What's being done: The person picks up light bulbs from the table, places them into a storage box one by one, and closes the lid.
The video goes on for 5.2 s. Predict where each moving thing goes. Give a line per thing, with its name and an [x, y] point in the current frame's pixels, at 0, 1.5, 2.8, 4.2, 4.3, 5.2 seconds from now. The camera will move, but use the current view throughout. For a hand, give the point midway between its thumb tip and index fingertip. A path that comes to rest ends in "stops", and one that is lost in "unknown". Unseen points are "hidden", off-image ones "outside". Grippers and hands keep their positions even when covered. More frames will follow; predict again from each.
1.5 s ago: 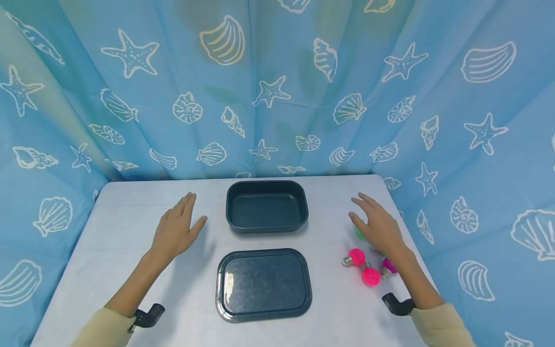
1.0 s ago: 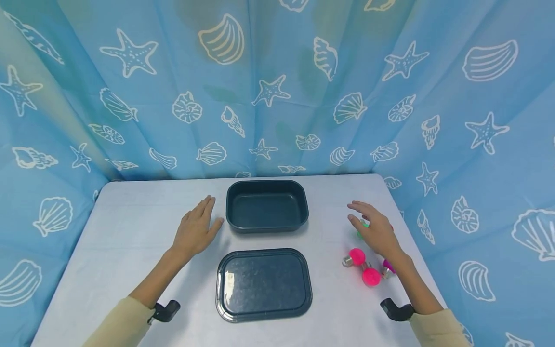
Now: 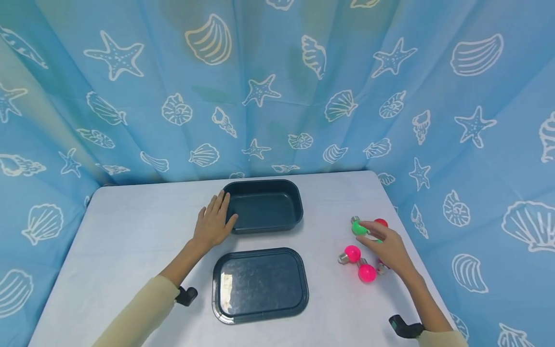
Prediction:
purple light bulb: [382, 266] [382, 266] [387, 263] [341, 237] [333, 233] [280, 200]
right hand: [359, 229] [393, 253] [388, 259] [346, 232] [338, 228] [288, 200]

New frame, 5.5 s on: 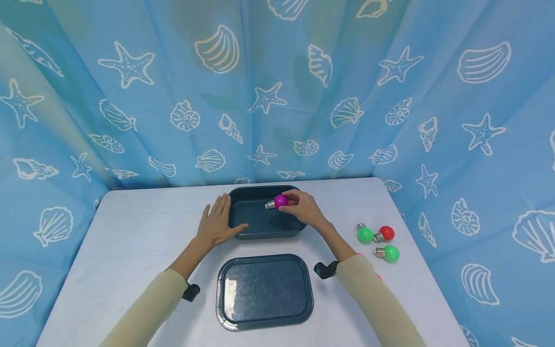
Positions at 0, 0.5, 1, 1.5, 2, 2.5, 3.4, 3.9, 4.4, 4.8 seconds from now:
purple light bulb: [279, 201] [266, 202] [259, 206] [254, 205] [248, 205] stops
right hand: [285, 201] [273, 201] [266, 204] [261, 203] [255, 203] [254, 202] [277, 208] [314, 227] [351, 245] [367, 259]

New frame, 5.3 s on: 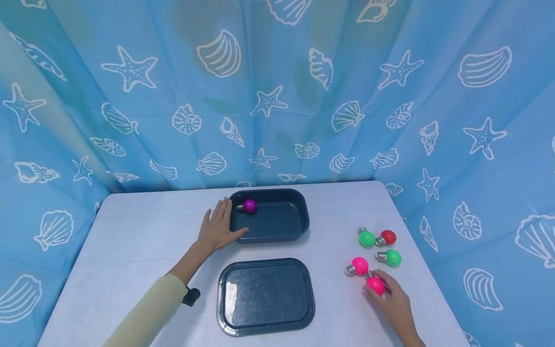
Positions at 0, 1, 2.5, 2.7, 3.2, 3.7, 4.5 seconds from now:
pink light bulb: [375, 284] [377, 285] [343, 228] [330, 219] [300, 207] [282, 201] [269, 207]
right hand: [369, 275] [371, 277] [342, 226] [329, 218] [300, 205] [283, 199] [271, 204]

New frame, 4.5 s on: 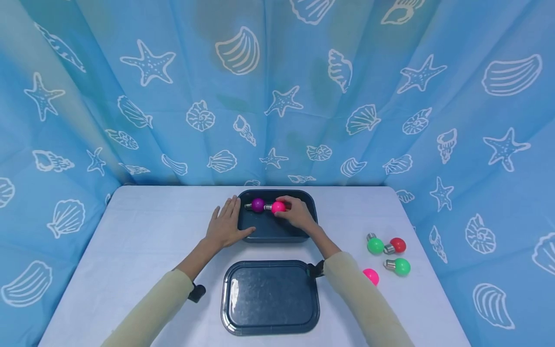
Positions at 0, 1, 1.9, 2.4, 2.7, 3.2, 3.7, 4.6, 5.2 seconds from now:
pink light bulb: [371, 277] [371, 277] [371, 277] [371, 277] [371, 277] [371, 277] [370, 275] [367, 272] [362, 271]
right hand: [280, 205] [276, 205] [284, 200] [317, 208] [337, 222] [359, 251] [365, 262] [365, 263] [361, 262]

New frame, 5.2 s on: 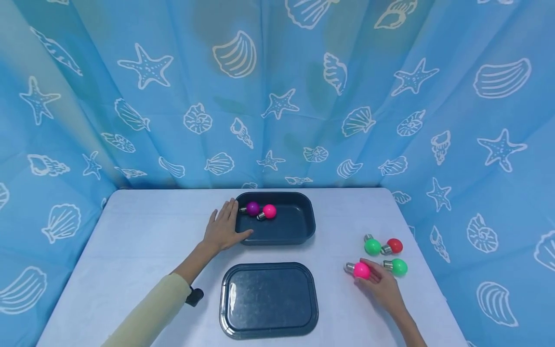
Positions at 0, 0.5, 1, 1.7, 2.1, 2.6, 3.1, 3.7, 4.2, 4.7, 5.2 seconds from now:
pink light bulb: [360, 271] [343, 250] [324, 227] [293, 211] [289, 208] [288, 207] [286, 206] [284, 208] [282, 208] [282, 210] [280, 213]
right hand: [358, 262] [343, 246] [324, 224] [295, 209] [292, 206] [290, 203] [288, 203] [287, 205] [285, 205] [287, 203] [301, 201]

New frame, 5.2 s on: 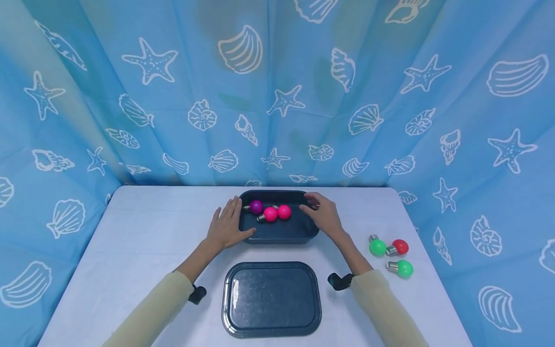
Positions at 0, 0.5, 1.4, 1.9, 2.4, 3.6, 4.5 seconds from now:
green light bulb: [402, 269] [402, 269] [402, 269] [403, 267] [404, 267] [348, 223] [306, 209]
right hand: [305, 199] [333, 216] [398, 252] [400, 261] [401, 261] [349, 219] [309, 205]

